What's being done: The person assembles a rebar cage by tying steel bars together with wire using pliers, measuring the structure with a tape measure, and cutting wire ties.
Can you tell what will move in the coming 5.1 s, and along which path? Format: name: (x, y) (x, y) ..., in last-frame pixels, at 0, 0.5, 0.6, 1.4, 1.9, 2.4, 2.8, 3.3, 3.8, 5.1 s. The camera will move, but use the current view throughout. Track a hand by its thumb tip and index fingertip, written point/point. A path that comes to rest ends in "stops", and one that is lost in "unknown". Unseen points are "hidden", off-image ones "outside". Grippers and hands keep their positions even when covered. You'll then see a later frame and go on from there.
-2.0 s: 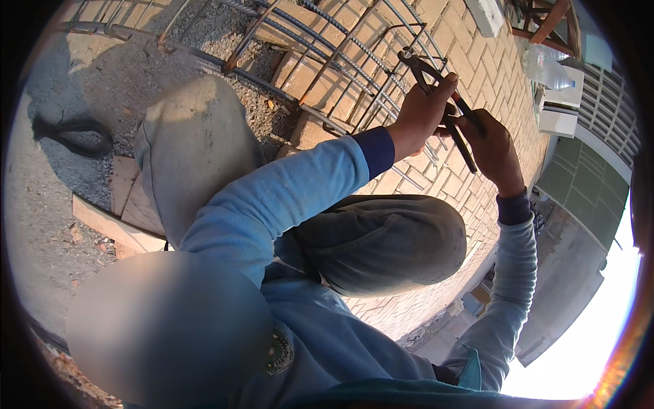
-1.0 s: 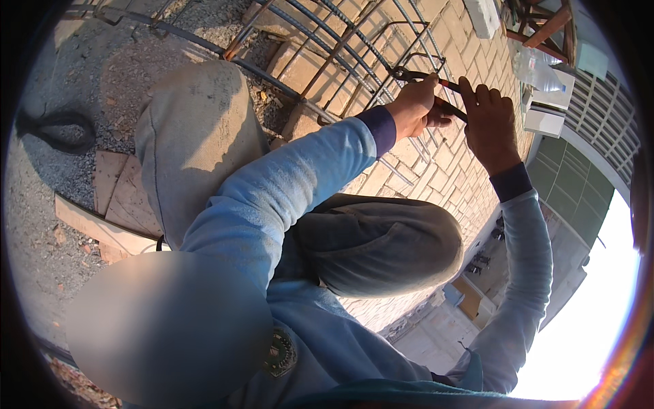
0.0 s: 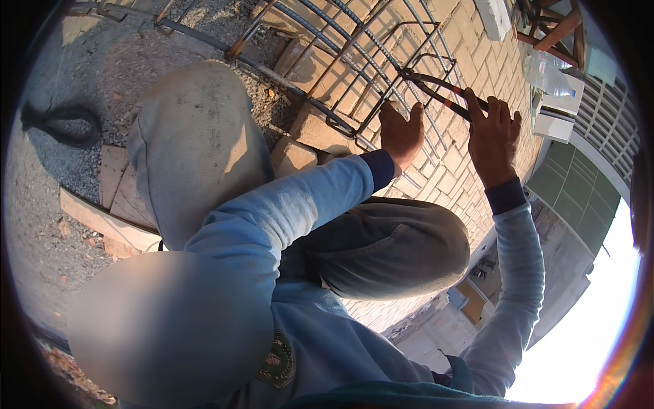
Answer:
black pliers with orange bands: (448, 94) (454, 76) (454, 76) (447, 95) (451, 91) (459, 59) (435, 111) (438, 118) (449, 101) (433, 114)
left hand: (417, 107)/(397, 108) (420, 94)/(429, 106) (426, 85)/(429, 102) (434, 72)/(442, 89) (438, 74)/(453, 89) (451, 79)/(450, 97) (447, 90)/(442, 111) (447, 95)/(443, 114) (448, 79)/(450, 95) (439, 101)/(437, 122)
right hand: (481, 123)/(469, 91) (485, 81)/(487, 77) (486, 80)/(489, 79) (469, 117)/(474, 103) (479, 122)/(484, 102) (493, 50)/(474, 37) (451, 143)/(454, 146) (445, 145)/(442, 147) (473, 132)/(475, 98) (435, 135)/(439, 137)

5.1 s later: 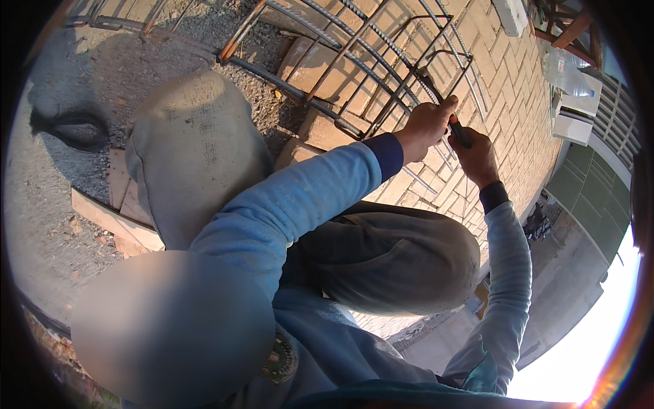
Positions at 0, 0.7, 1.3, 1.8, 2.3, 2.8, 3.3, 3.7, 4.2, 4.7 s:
black pliers with orange bands: (449, 115) (441, 116) (455, 123) (454, 117) (464, 112) (456, 104) (454, 103) (459, 106) (458, 98) (443, 110)
left hand: (454, 100)/(453, 124) (454, 103)/(445, 124) (461, 101)/(458, 113) (466, 103)/(464, 115) (455, 88)/(461, 97) (448, 73)/(456, 92) (441, 70)/(448, 86) (449, 67)/(453, 88) (446, 54)/(454, 77) (454, 76)/(451, 91)
right hand: (451, 138)/(455, 139) (439, 143)/(440, 145) (514, 152)/(506, 137) (460, 157)/(475, 113) (491, 146)/(500, 131) (478, 140)/(483, 140) (473, 134)/(475, 130) (463, 143)/(470, 144) (485, 131)/(490, 119) (450, 144)/(456, 147)

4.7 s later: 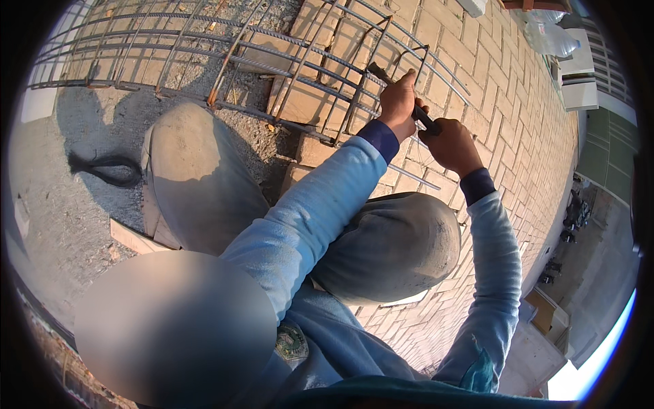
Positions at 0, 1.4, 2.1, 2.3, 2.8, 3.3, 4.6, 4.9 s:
black pliers with orange bands: (411, 104) outside (205, 5) (217, 15) (178, 34) (187, 34) (389, 43) (381, 85)
left hand: (411, 70)/(414, 85) outside outside outside/(213, 1) (146, 31)/(159, 25) (163, 17)/(176, 18) (240, 1)/(259, 9) outside
right hand: (426, 133)/(435, 135) (426, 127)/(416, 154) (248, 45)/outside (256, 61)/(257, 31) (257, 46)/(246, 34) (253, 42)/(247, 38) (375, 44)/(384, 40) (377, 91)/(386, 78)

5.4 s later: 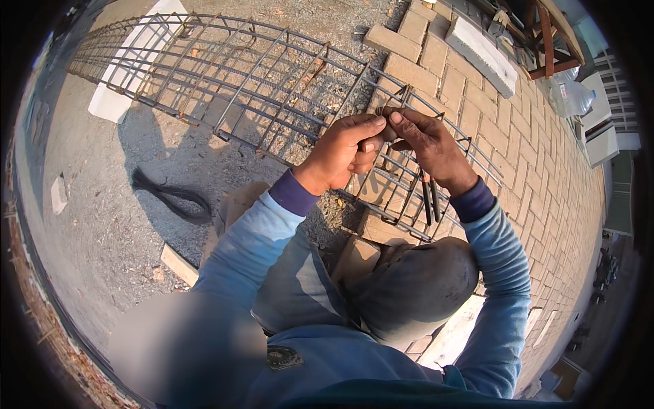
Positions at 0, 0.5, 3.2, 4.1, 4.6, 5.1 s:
thin piece of tie wire: (384, 112) (369, 104) hidden hidden hidden hidden
left hand: (376, 118)/(389, 133) (363, 110)/(378, 134) (406, 203)/(406, 194) (423, 204)/(432, 183) (395, 182)/(397, 162) (389, 185)/(394, 177)
right hand: (396, 118)/(384, 124) (381, 104)/(361, 107) (497, 140)/(494, 137) (437, 182)/(437, 184) (438, 141)/(437, 143) (400, 144)/(392, 147)

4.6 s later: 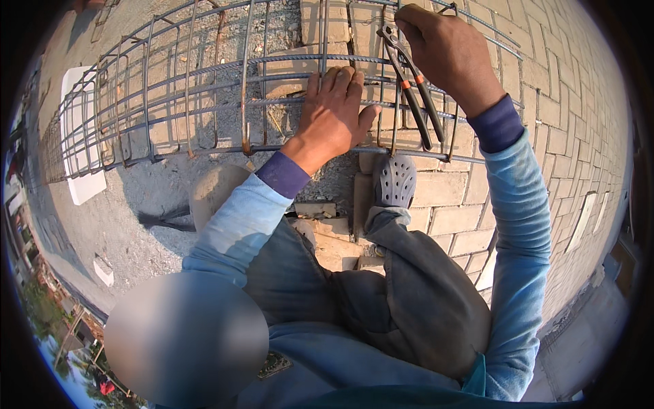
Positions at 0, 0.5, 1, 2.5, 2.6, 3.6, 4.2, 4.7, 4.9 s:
thin piece of tie wire: hidden hidden (341, 60) (331, 51) (327, 53) (329, 60) stops
left hand: (371, 103)/(363, 76) (365, 110)/(367, 96) (345, 81)/(351, 67) (322, 38)/(319, 32) (320, 38)/(316, 34) (315, 74)/(317, 59) (327, 80)/(328, 81) (318, 74)/(323, 66) (318, 71)/(319, 68)
right hand: (403, 25)/(404, 28) (362, 49)/(356, 56) (354, 53)/(359, 56) (336, 54)/(337, 48) (332, 55)/(339, 53) (335, 57)/(337, 55) (335, 57)/(341, 56) (331, 65)/(346, 56) (332, 54)/(347, 55)

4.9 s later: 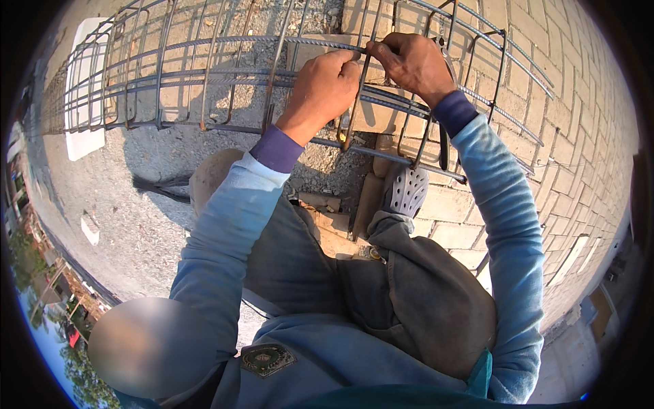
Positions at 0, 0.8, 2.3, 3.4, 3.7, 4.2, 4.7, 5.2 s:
black pliers with orange bands: (446, 112) (446, 112) (550, 20) (452, 56) (465, 79) (454, 4) (462, 62) (455, 98)
thin piece of tie wire: (364, 55) (376, 45) (368, 52) hidden hidden hidden hidden hidden
left hand: (353, 63)/(353, 59) (368, 76)/(373, 55) (380, 52)/(406, 55) (398, 38)/(441, 69) (425, 40)/(452, 63) (415, 17)/(441, 22) (421, 36)/(454, 57) (432, 60)/(451, 80)
right hand: (370, 49)/(383, 52) (379, 26)/(389, 25) (528, 32)/(520, 23) (472, 81)/(448, 52) (448, 119)/(455, 90) outside (487, 79)/(486, 72) (462, 132)/(468, 123)

